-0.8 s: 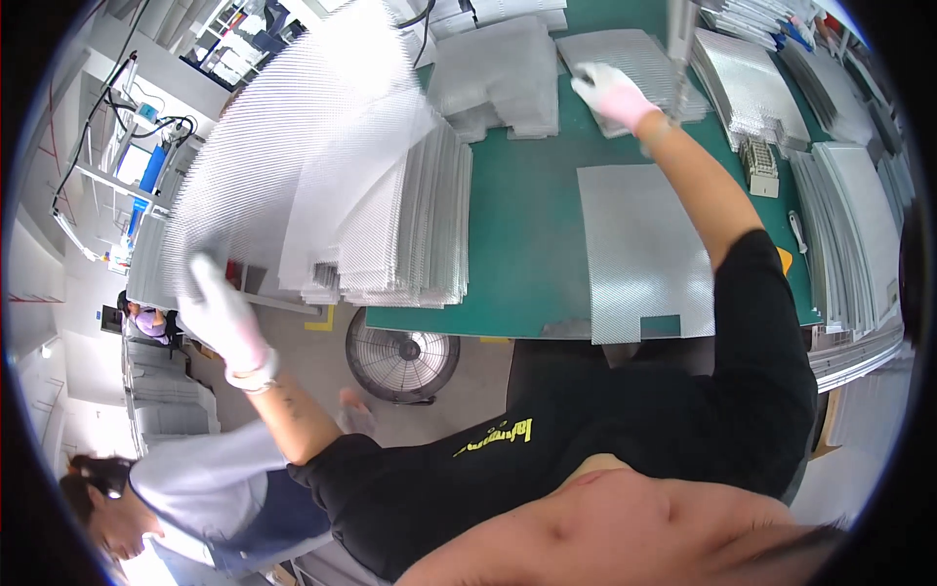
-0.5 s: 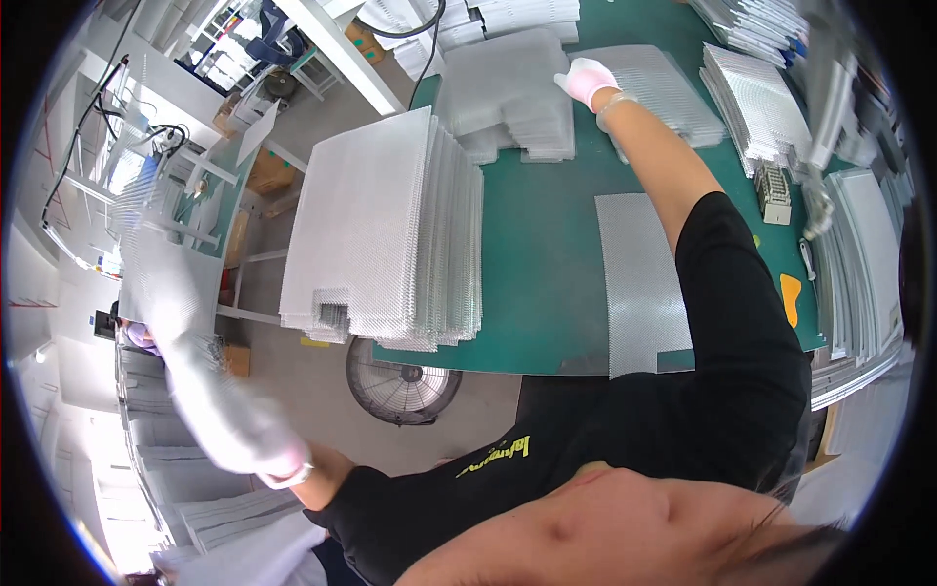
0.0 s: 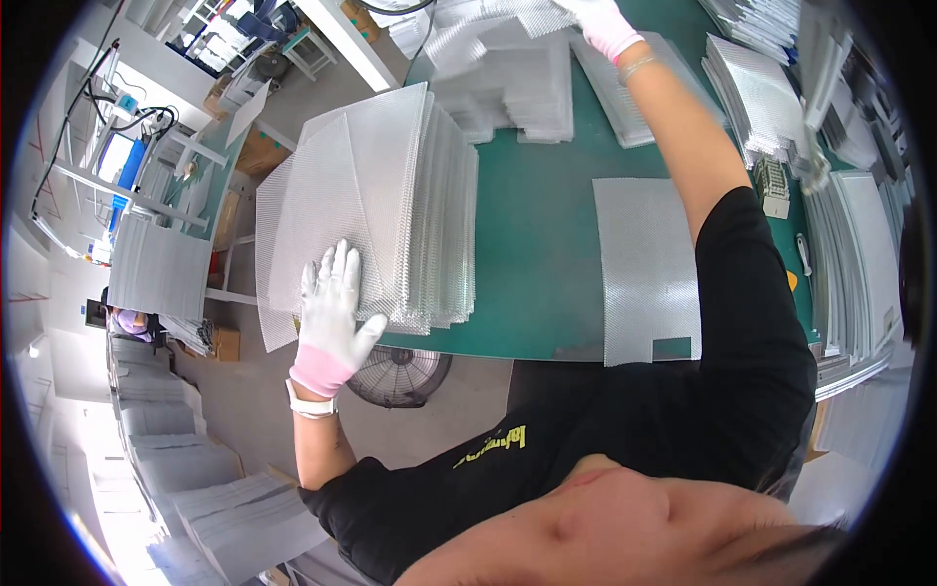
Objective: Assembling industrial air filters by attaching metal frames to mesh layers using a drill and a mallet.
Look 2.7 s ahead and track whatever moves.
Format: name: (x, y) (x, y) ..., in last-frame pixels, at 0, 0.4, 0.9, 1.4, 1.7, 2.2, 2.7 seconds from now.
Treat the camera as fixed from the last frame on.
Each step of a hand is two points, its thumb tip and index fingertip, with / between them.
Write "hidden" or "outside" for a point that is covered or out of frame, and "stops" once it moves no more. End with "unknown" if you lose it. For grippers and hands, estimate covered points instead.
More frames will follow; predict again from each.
notched silver mesh sheet: (495, 23) (497, 43) (513, 28) (591, 124) (651, 231) (654, 266) (650, 262)
left hand: (381, 317)/(348, 251) (419, 377)/(337, 320) (558, 331)/(566, 297) (485, 227)/(509, 193) (608, 299)/(570, 248) (623, 313)/(583, 265) (616, 314)/(581, 265)
right hand: outside (553, 26)/(557, 19) (590, 21)/(588, 12) (709, 160)/(697, 118) (716, 313)/(730, 267) (713, 318)/(721, 285) (705, 321)/(715, 289)

